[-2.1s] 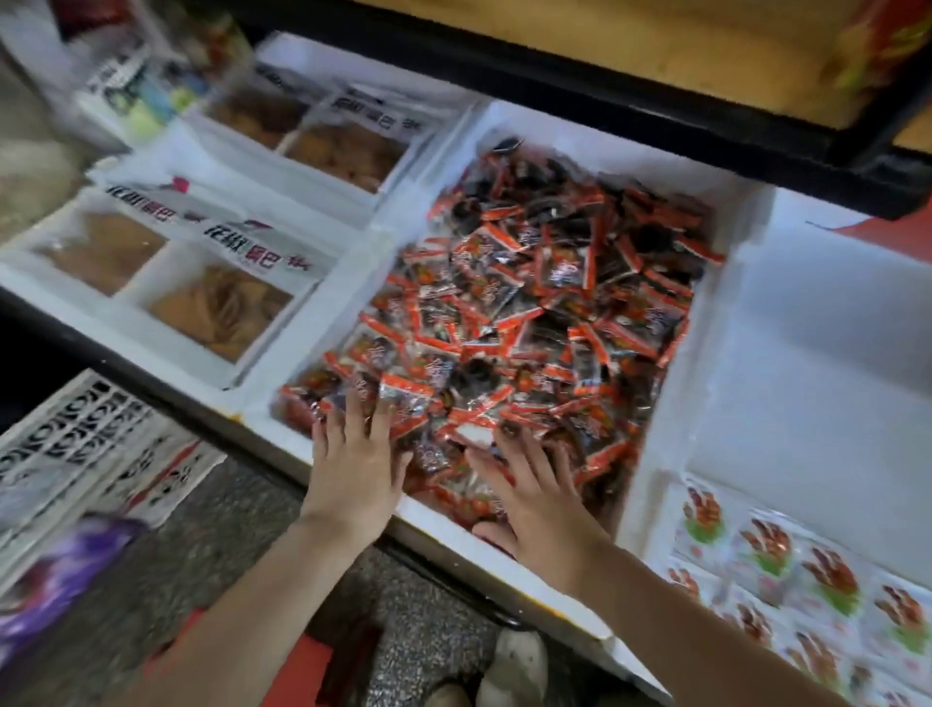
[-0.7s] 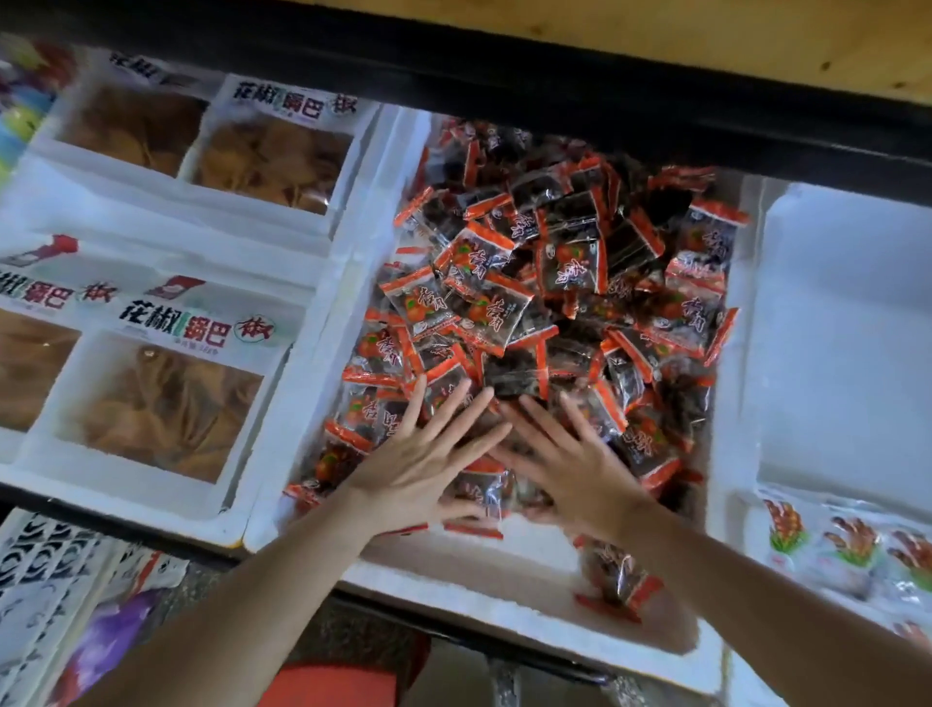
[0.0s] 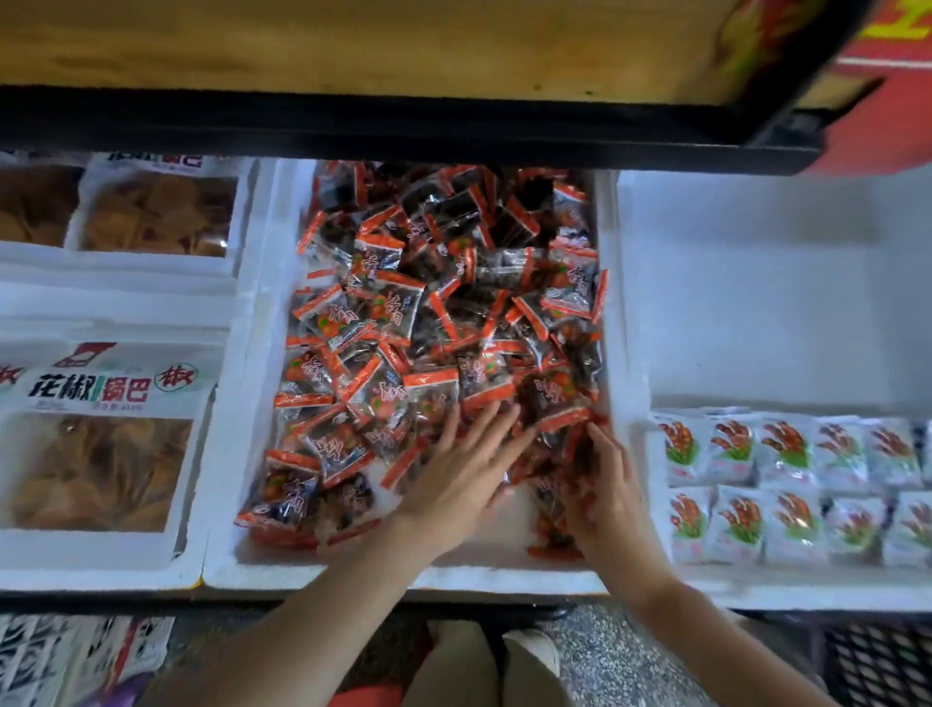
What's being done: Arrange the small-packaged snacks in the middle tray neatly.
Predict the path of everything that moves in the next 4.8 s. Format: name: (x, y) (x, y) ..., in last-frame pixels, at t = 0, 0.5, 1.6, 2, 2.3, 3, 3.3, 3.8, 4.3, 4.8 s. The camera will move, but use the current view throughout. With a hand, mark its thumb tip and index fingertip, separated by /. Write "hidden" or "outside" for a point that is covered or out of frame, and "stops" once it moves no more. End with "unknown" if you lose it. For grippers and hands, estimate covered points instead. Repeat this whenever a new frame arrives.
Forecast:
pile of orange-edged snack packets: (437, 335) (459, 340) (467, 345) (469, 350) (449, 345) (453, 278) (457, 259) (429, 297) (433, 288) (439, 244)
left hand: (513, 487)/(533, 421) (482, 434)/(543, 404) (433, 501)/(395, 445) (370, 537)/(365, 469) (390, 540)/(414, 448) (415, 354)/(425, 297) (410, 341)/(427, 290) (416, 525)/(457, 468) (446, 447)/(461, 372) (452, 327)/(474, 268)
right hand: (556, 485)/(580, 421) (514, 489)/(562, 427) (488, 524)/(491, 440) (495, 539)/(477, 470) (477, 505)/(414, 466) (462, 344)/(490, 309) (463, 344)/(481, 296) (484, 382)/(547, 311) (449, 428)/(467, 349) (459, 306)/(479, 241)

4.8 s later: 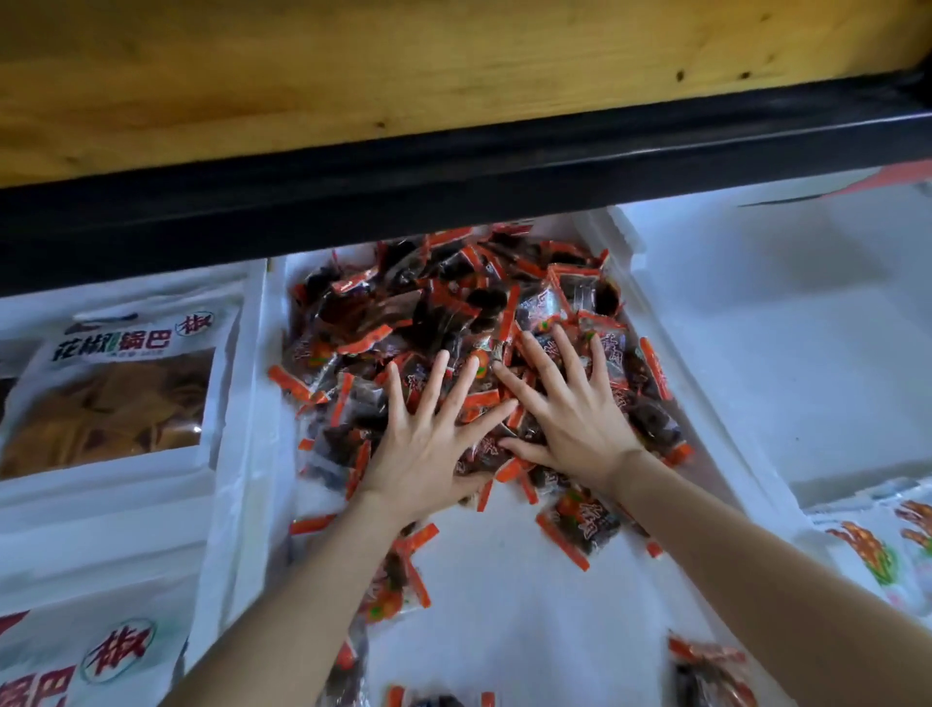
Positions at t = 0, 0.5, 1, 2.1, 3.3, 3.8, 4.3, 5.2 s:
pile of orange-edged snack packets: (466, 364) (470, 392) (456, 455) stops
orange-edged dried fruit packet: (441, 700) (441, 700) (441, 700) outside (411, 678) (434, 695) (437, 684) (447, 690)
orange-edged dried fruit packet: (711, 678) (711, 678) (711, 678) (711, 678) (711, 678) (711, 678) outside outside
orange-edged dried fruit packet: hidden hidden (415, 570) (321, 623) (367, 549) (416, 567) stops
left hand: (496, 462)/(503, 386) (497, 450)/(513, 380) (435, 631)/(433, 550) (373, 705)/(343, 644) (397, 617)/(379, 590) (445, 633)/(434, 617) (450, 623)/(439, 610) (457, 624)/(437, 595)
right hand: (497, 435)/(500, 355) (508, 432)/(515, 367) outside/(497, 648) outside outside (597, 705)/(593, 602) outside (482, 687)/(481, 622)

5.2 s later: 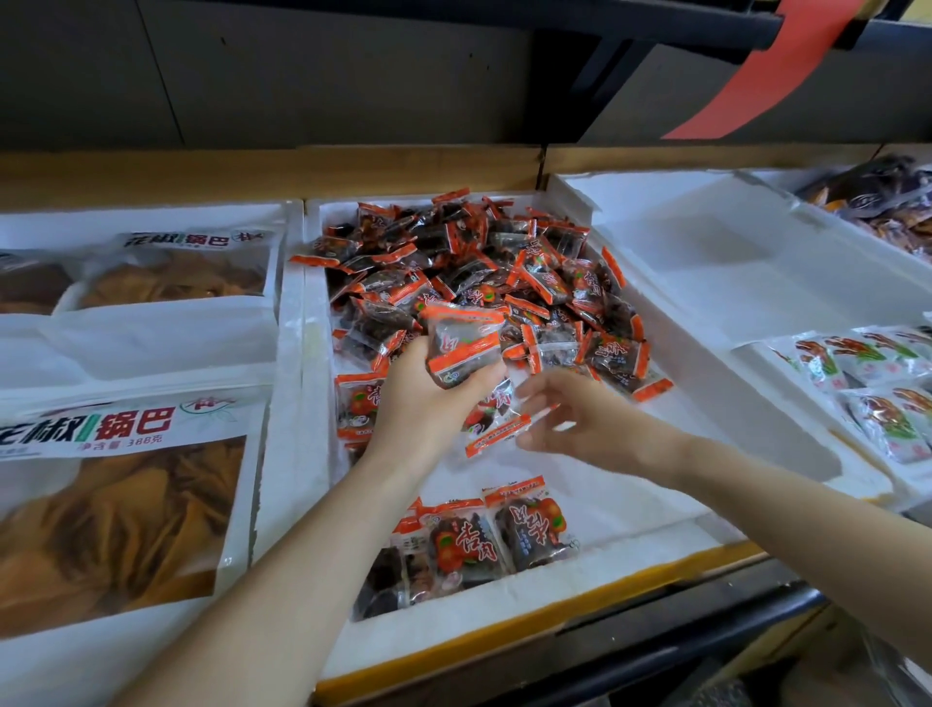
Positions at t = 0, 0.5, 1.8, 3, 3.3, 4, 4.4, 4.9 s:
orange-edged dried fruit packet: (492, 413) (547, 404) (590, 504) stops
orange-edged dried fruit packet: (463, 338) (457, 354) (597, 411) (648, 489) stops
orange-edged dried fruit packet: hidden hidden hidden (634, 356) (614, 351) (718, 420) (717, 470) (706, 469)
orange-edged dried fruit packet: hidden hidden hidden hidden hidden (652, 371) (652, 371) (619, 366)
orange-edged dried fruit packet: hidden hidden hidden (575, 376) (573, 400) (568, 358) (567, 364) (495, 322)
left hand: (499, 359)/(482, 340) (462, 329)/(471, 333) (579, 448)/(576, 401) (588, 382)/(586, 368) (596, 414)/(568, 360) (594, 353)/(558, 368) (585, 341)/(557, 370) (508, 287)/(496, 323)
right hand: (513, 444)/(509, 400) (542, 407)/(586, 418) (605, 376)/(612, 380) (614, 356)/(607, 338) (591, 383)/(605, 332) (663, 398)/(684, 390) (672, 440)/(670, 441) (604, 377)/(604, 355)

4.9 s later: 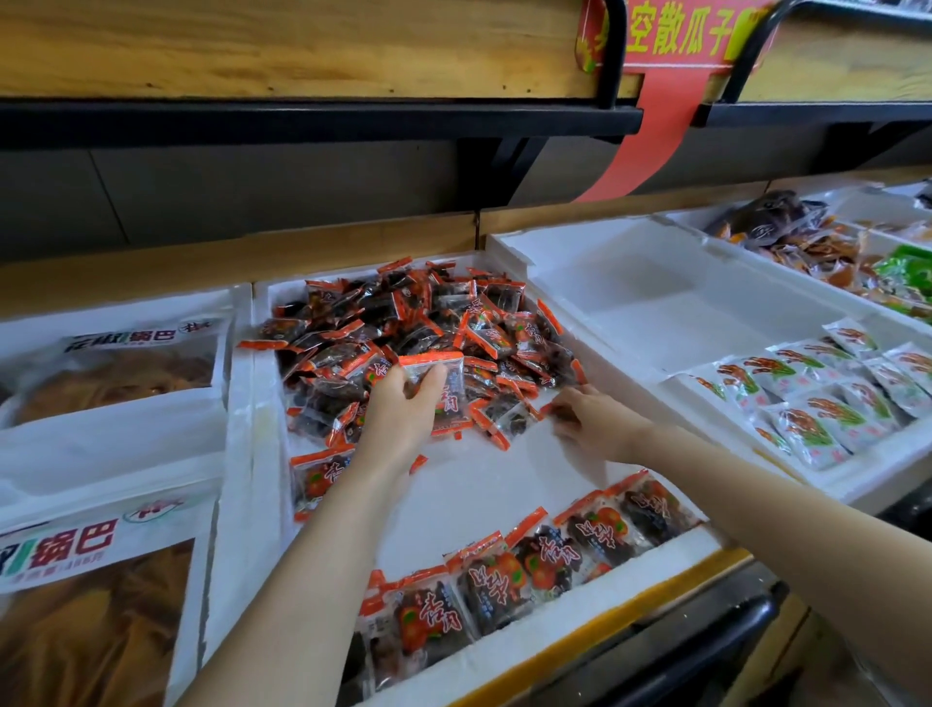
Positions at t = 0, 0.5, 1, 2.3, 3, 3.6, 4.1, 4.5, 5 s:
orange-edged dried fruit packet: (561, 413) (555, 405) (470, 341) (400, 529) stops
orange-edged dried fruit packet: (437, 388) (442, 398) (412, 371) (374, 357) (402, 383) (451, 501) (450, 494) (458, 505) (463, 501)
orange-edged dried fruit packet: hidden hidden (379, 365) (338, 354) (365, 375) (379, 378) (422, 381) (502, 411) (514, 482)
left hand: (444, 355)/(438, 387) (439, 371)/(443, 391) (428, 344)/(389, 342) (399, 324)/(357, 329) (433, 380)/(407, 369) (389, 380)/(385, 370) (438, 391)/(432, 377) (479, 485)/(464, 433) (471, 513)/(470, 444)
right hand: (552, 423)/(551, 400) (530, 391)/(539, 382) (470, 337)/(475, 358) (370, 507)/(379, 476) (427, 380)/(428, 388) (446, 465)/(451, 468) (440, 359)/(436, 385) (485, 392)/(513, 399) (498, 467)/(501, 465)

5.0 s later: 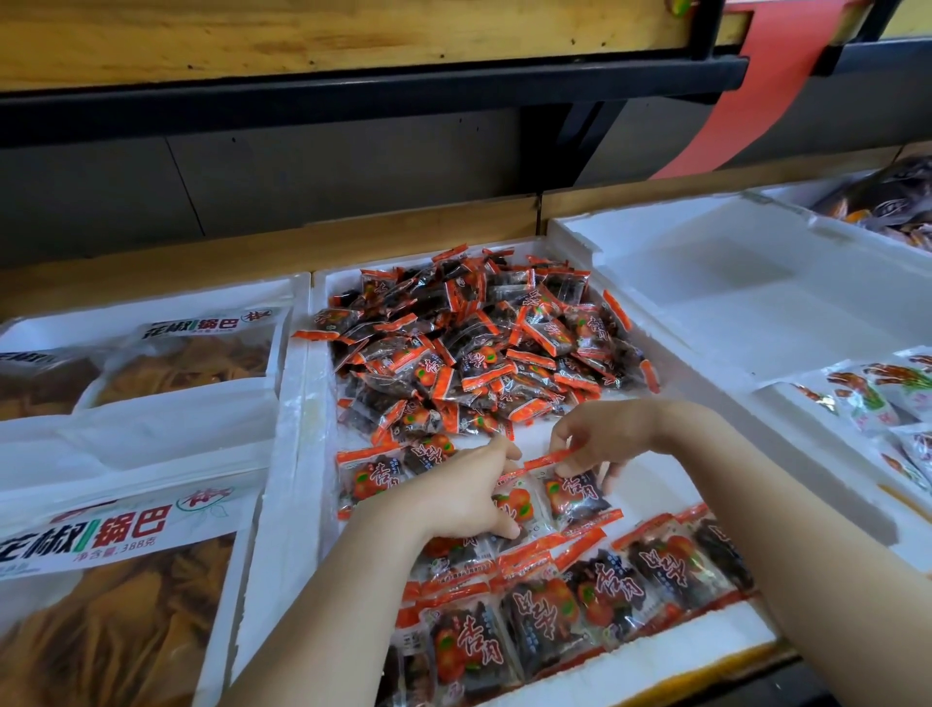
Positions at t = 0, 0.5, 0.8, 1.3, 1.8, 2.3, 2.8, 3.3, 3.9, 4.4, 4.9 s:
orange-edged dried fruit packet: hidden hidden hidden hidden hidden (496, 397) (537, 361) (625, 461) (626, 485) stops
orange-edged dried fruit packet: hidden hidden hidden hidden hidden hidden hidden (535, 405) (537, 404) (574, 387) (679, 446)
handful of orange-edged snack packets: hidden hidden (444, 376) (440, 367) (413, 354) (405, 371) (426, 371) (452, 382) stops
left hand: (523, 524)/(524, 447) (481, 413)/(465, 359) (480, 389)/(465, 352) (446, 358)/(440, 364) (441, 330)/(428, 344) (415, 349)/(395, 347) (443, 355)/(416, 362) (468, 367)/(437, 367) (467, 366)/(436, 366) (467, 367)/(440, 367) (471, 372)/(450, 375)
right hand: (554, 476)/(558, 473) (512, 427)/(503, 366) (516, 389)/(521, 380) (539, 304)/(553, 311) (449, 398)/(453, 382) (480, 447)/(483, 368) (528, 373)/(544, 338) (611, 444)/(628, 452) (525, 434)/(564, 404) (569, 378)/(586, 382) (656, 417)/(641, 420)

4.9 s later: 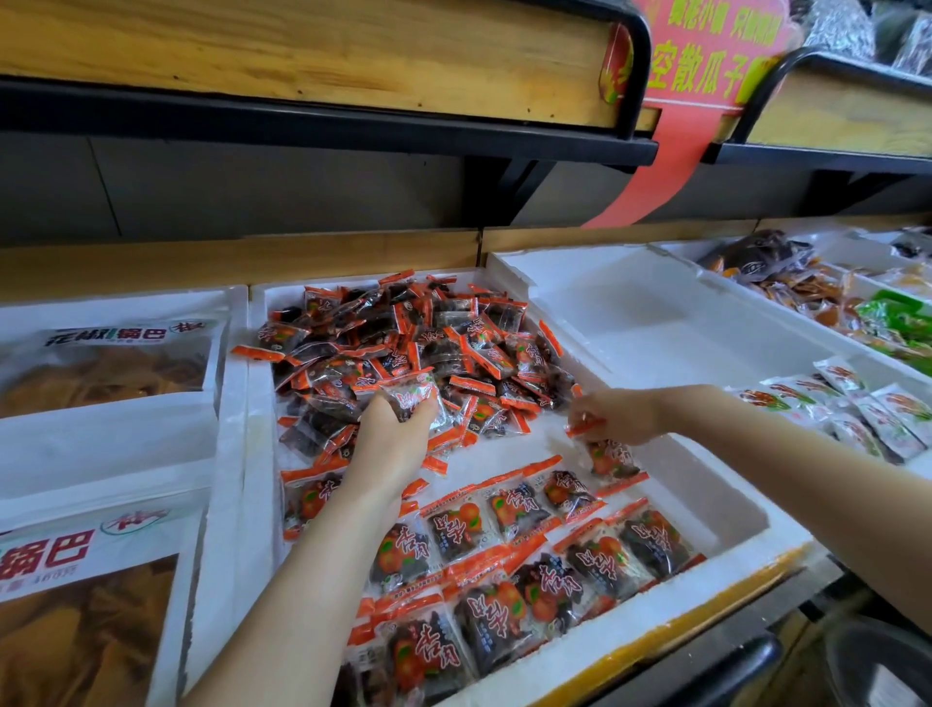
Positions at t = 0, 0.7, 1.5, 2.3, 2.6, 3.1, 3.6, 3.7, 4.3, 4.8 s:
handful of orange-edged snack packets: (409, 399) (384, 385) (389, 392) (357, 364) (359, 387) (361, 378) (353, 377) stops
orange-edged dried fruit packet: hidden hidden hidden (440, 400) (425, 352) (360, 361) (356, 367) (355, 367) (353, 369) (364, 370)
orange-edged dried fruit packet: hidden hidden hidden hidden (442, 409) (444, 412) (446, 414) (443, 409) (442, 396) (433, 355)
left hand: (425, 390)/(402, 393) (403, 368)/(395, 378) (346, 355)/(373, 371) (362, 344)/(339, 349) (373, 366)/(347, 381) (365, 323)/(354, 353) (365, 348)/(336, 361) (364, 349)/(333, 363) (360, 345)/(327, 362) (372, 339)/(327, 354)
right hand: (585, 434)/(573, 437) (501, 398)/(496, 355) (421, 379)/(401, 354) (435, 423)/(443, 395) (427, 368)/(437, 354) (385, 396)/(366, 368) (448, 446)/(436, 389) (445, 427)/(435, 385) (449, 361)/(459, 393) (424, 360)/(420, 361)

